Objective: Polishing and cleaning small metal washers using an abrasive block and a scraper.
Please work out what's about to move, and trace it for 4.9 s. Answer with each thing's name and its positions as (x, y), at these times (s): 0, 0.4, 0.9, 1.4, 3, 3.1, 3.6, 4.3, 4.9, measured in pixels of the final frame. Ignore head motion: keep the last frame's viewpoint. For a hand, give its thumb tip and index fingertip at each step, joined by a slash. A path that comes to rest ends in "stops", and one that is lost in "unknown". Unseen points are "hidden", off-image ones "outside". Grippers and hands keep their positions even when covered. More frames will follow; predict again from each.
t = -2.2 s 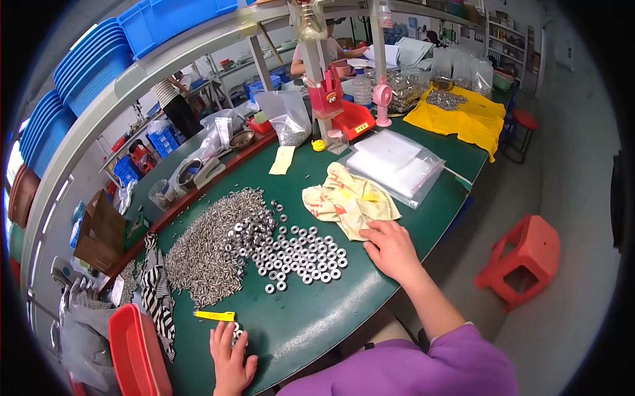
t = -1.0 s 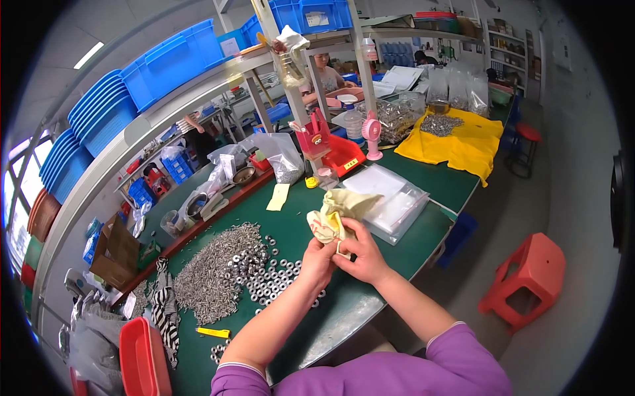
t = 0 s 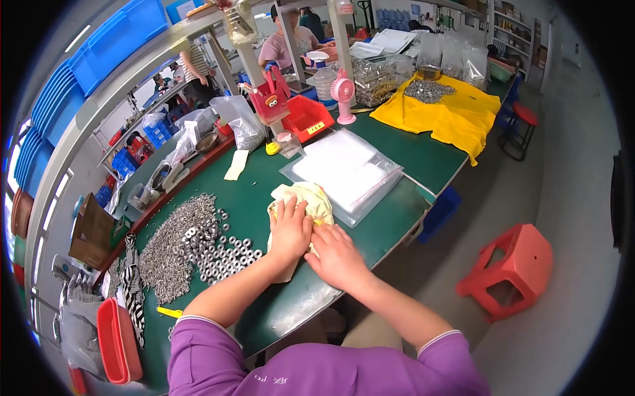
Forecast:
pale yellow cloth with red lettering: (303, 208) (308, 216) (312, 231) (310, 225) hidden hidden hidden hidden hidden
left hand: (309, 219)/(303, 204) (301, 232)/(306, 216) (308, 240)/(308, 224) (316, 244)/(313, 223) (313, 203)/(308, 191) (313, 203)/(308, 190) (306, 207)/(301, 193) (305, 199)/(300, 184) (300, 201)/(294, 185)
right hand: (308, 255)/(313, 232) (322, 280)/(311, 256) (375, 249)/(354, 248) outside (243, 1)/(227, 7) (243, 1)/(227, 6) outside outside outside/(237, 2)

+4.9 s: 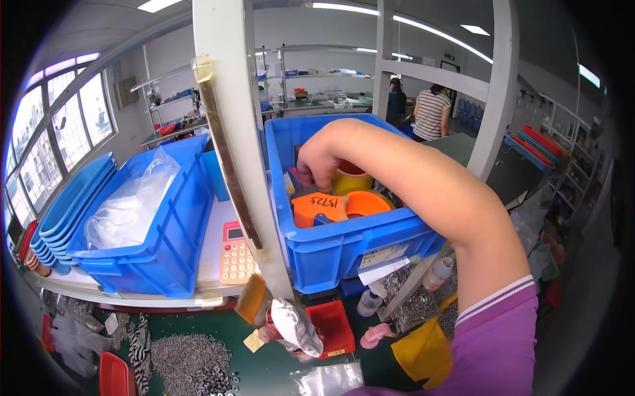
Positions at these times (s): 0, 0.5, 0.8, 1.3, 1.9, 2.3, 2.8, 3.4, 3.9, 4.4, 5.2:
gray abrasive block: (308, 188) (318, 128) (324, 122) (435, 374) outside outside outside outside outside outside outside
left hand: (298, 381)/(299, 369) (298, 379)/(298, 366) (297, 382)/(296, 369) outside outside outside outside outside outside outside outside/(165, 389)
right hand: (330, 193)/(312, 186) (331, 126)/(323, 121) (340, 114)/(330, 108) (461, 359)/(435, 334) outside outside outside outside outside outside outside

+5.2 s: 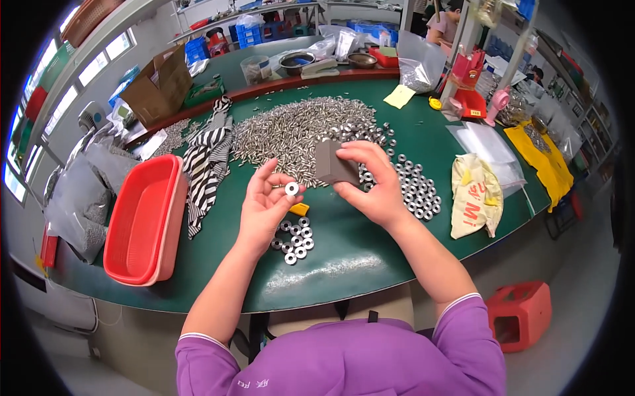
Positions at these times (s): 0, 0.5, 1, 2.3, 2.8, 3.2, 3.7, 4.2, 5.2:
gray abrasive block: (336, 163) (313, 194) (312, 192) (309, 197) (306, 202) (313, 192) (307, 193) (307, 197) (319, 184)
left hand: (294, 193)/(277, 158) (296, 201)/(293, 188) (290, 196)/(290, 194) (289, 194)/(290, 193) (289, 195)/(293, 188) (285, 194)/(288, 190) (288, 198)/(293, 194) (292, 195)/(301, 190) (282, 195)/(287, 187)
right hand: (342, 185)/(343, 154) (325, 214)/(318, 184) (323, 217)/(315, 187) (326, 213)/(314, 191) (324, 217)/(311, 197) (328, 209)/(318, 188) (326, 208)/(314, 188) (324, 212)/(312, 194) (332, 204)/(323, 179)

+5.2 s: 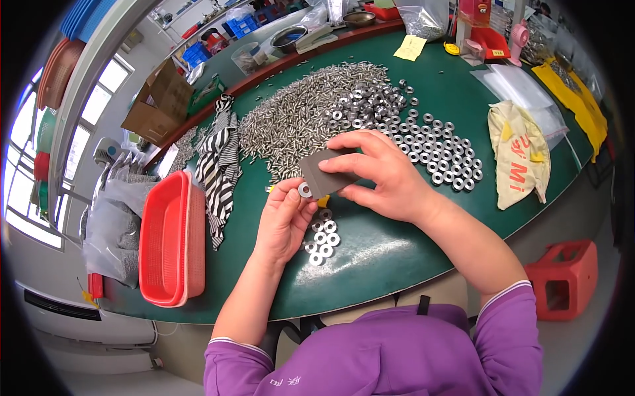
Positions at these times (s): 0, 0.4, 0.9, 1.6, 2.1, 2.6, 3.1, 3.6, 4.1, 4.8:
gray abrasive block: (327, 171) (326, 175) (315, 188) (315, 188) (325, 174) (333, 163) (317, 202) (307, 213) (331, 165) (359, 202)
left hand: (292, 190)/(298, 179) (298, 193)/(300, 184) (294, 192)/(295, 182) (297, 194)/(298, 183) (294, 192)/(295, 183) (291, 194)/(293, 185) (305, 190)/(308, 184) (302, 191)/(306, 183) (290, 193)/(294, 184) (283, 191)/(285, 177)
right hand: (349, 190)/(330, 165) (342, 198)/(326, 173) (337, 202)/(321, 176) (339, 204)/(319, 180) (344, 197)/(327, 172) (351, 184)/(333, 161) (338, 216)/(317, 200) (333, 221)/(310, 205) (351, 186)/(333, 164) (376, 215)/(352, 188)

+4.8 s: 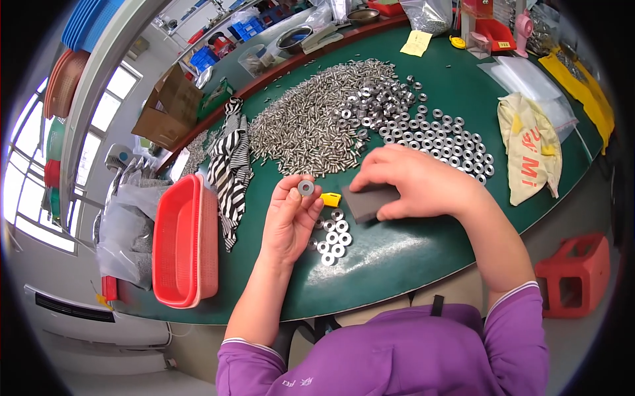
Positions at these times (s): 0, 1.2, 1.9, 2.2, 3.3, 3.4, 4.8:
pale yellow cloth with red lettering: (529, 148) (542, 154) (547, 168) (543, 172) (524, 169) (526, 167) (533, 160)
gray abrasive block: (369, 201) (378, 220) stops
small metal washer: (306, 187) (296, 177) hidden hidden (424, 216) (401, 204) (321, 194)
left hand: (293, 192)/(295, 178) (289, 186)/(289, 172) (495, 197)/(511, 162) (479, 210)/(504, 182) (423, 218)/(421, 174) (398, 203)/(400, 174) (306, 194)/(317, 179)
right hand: (387, 214)/(362, 187) (513, 168)/(521, 147) (509, 165)/(509, 152) (505, 165)/(505, 155) (507, 167)/(507, 155) (510, 168)/(510, 156) (526, 168)/(522, 160)

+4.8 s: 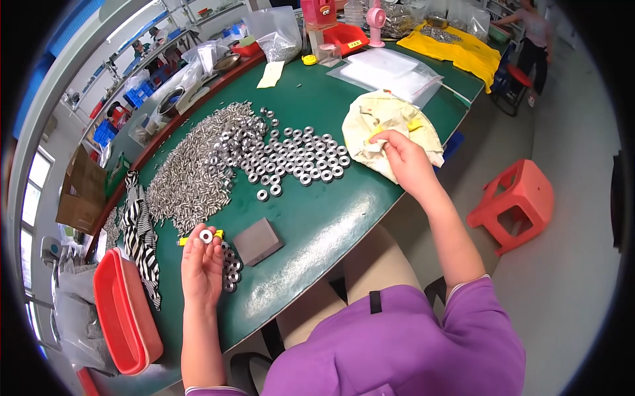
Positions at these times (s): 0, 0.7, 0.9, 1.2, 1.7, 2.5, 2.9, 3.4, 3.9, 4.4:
gray abrasive block: (258, 242) (258, 242) (259, 243) (260, 246) (213, 231) (203, 208) (202, 223) (201, 229) (205, 223) (204, 244)
left hand: (193, 238)/(201, 224) (198, 238)/(206, 222) (197, 238)/(201, 222) (197, 238)/(196, 226) (209, 240)/(207, 229) (197, 239)/(199, 231) (200, 239)/(201, 233) (198, 238)/(199, 230) (196, 238)/(198, 225) (198, 243)/(199, 230)
right hand: (385, 142)/(379, 137) (325, 113)/(308, 104) (254, 244)/(244, 227) (271, 255)/(243, 236) (234, 242)/(201, 222) (226, 217)/(195, 199) (227, 231)/(195, 218) (228, 229)/(196, 215) (230, 227)/(198, 213) (227, 237)/(196, 228)

